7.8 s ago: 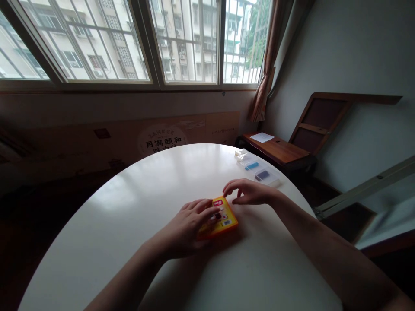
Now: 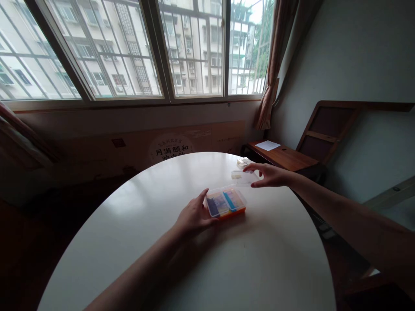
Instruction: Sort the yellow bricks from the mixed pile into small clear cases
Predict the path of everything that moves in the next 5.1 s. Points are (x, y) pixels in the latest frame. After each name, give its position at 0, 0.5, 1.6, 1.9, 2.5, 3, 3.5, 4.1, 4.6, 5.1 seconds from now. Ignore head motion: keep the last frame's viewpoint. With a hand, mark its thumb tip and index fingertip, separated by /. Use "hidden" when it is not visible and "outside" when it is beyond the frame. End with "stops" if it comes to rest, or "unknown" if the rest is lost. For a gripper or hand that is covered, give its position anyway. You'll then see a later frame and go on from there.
orange box with yellow label: (227, 209) (233, 200) (240, 186) (244, 180) (247, 171) stops
clear case with dark blue contents: (217, 204) (222, 198) (231, 183) (236, 177) (239, 168) stops
clear case with light blue contents: (233, 200) (240, 196) (247, 183) (250, 176) (253, 167) stops
larger clear plastic case: (244, 179) (230, 189) (238, 175) (243, 170) (244, 162) stops
small clear hinged case: (243, 162) (243, 162) (243, 162) (251, 153) (248, 155) stops
left hand: (216, 220)/(207, 190) (225, 209)/(214, 181) (233, 194)/(222, 172) (239, 186)/(228, 166) (243, 175)/(230, 159) (233, 169)/(223, 161) (177, 182)/(175, 178) (176, 198)/(178, 194) (171, 197)/(173, 193) (169, 197)/(170, 194)
right hand: (253, 187)/(244, 173) (240, 195)/(228, 182) (242, 162)/(241, 159) (251, 159)/(246, 151) (251, 160)/(241, 152) (254, 162)/(246, 146) (235, 201)/(220, 192) (216, 195)/(217, 185) unknown

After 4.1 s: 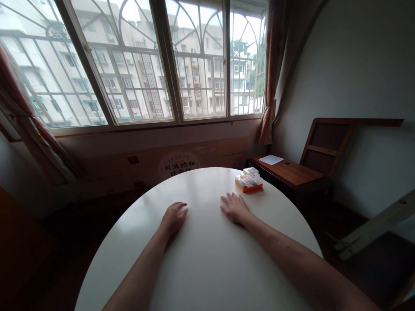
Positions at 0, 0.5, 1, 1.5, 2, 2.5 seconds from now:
left hand: (186, 209)/(188, 206) (182, 208)/(183, 205) (180, 208)/(181, 205) stops

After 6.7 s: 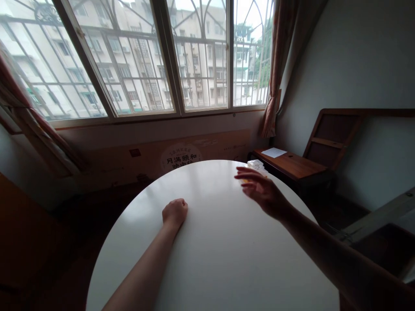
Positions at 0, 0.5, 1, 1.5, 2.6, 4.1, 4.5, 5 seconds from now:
small clear hinged case: (255, 164) (256, 164) (252, 165) (232, 189) (221, 209) (218, 209) (217, 213) (215, 213)
left hand: (184, 203)/(185, 208) (185, 202)/(184, 210) (185, 203)/(182, 211) (199, 204)/(199, 203) (218, 216)/(220, 206) (213, 218)/(218, 207) (213, 219)/(219, 208) (210, 209)/(213, 205)
right hand: (246, 188)/(237, 177) (256, 162)/(260, 158) (252, 162)/(255, 159) (230, 196)/(230, 176) (224, 223)/(216, 204) (221, 217)/(216, 205) (219, 218)/(212, 210) (218, 221)/(212, 209)

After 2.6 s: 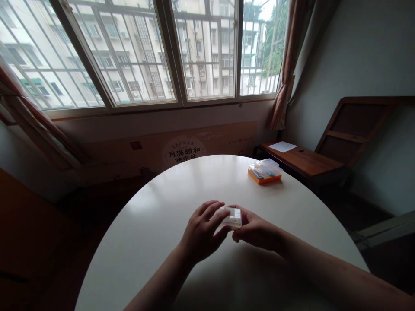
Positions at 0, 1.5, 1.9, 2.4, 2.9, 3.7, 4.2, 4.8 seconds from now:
small clear hinged case: (232, 218) (227, 217) (226, 222) (224, 222) (223, 224) (219, 217) (218, 224) (232, 202)
left hand: (228, 226)/(230, 214) (221, 227)/(227, 215) (221, 228)/(229, 216) (218, 216)/(221, 211) (211, 202)/(211, 212) (231, 234)/(221, 208) (230, 234)/(222, 208) (232, 238)/(226, 212)
right hand: (236, 237)/(224, 211) (232, 227)/(225, 211) (229, 230)/(221, 217) (228, 233)/(219, 216) (230, 235)/(226, 198) (237, 223)/(217, 220) (235, 225)/(215, 229) (239, 215)/(234, 193)

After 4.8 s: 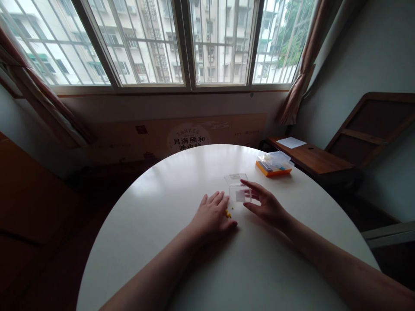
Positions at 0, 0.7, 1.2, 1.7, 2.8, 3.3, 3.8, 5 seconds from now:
larger clear plastic case: (276, 159) (276, 159) (276, 159) (276, 159) hidden (260, 156) (236, 210) (233, 211)
small clear hinged case: (239, 190) (242, 192) (240, 194) (233, 189) (212, 180) (214, 181) (217, 181) (217, 181)
left hand: (236, 225)/(231, 200) (234, 220)/(236, 223) (236, 219)/(238, 218) (237, 215)/(237, 200) (216, 193)/(216, 189) (221, 195)/(220, 178) (232, 219)/(241, 200) (226, 194)/(227, 192)
right hand: (245, 204)/(241, 181) (245, 202)/(241, 190) (245, 200)/(244, 191) (244, 198)/(238, 190) unknown

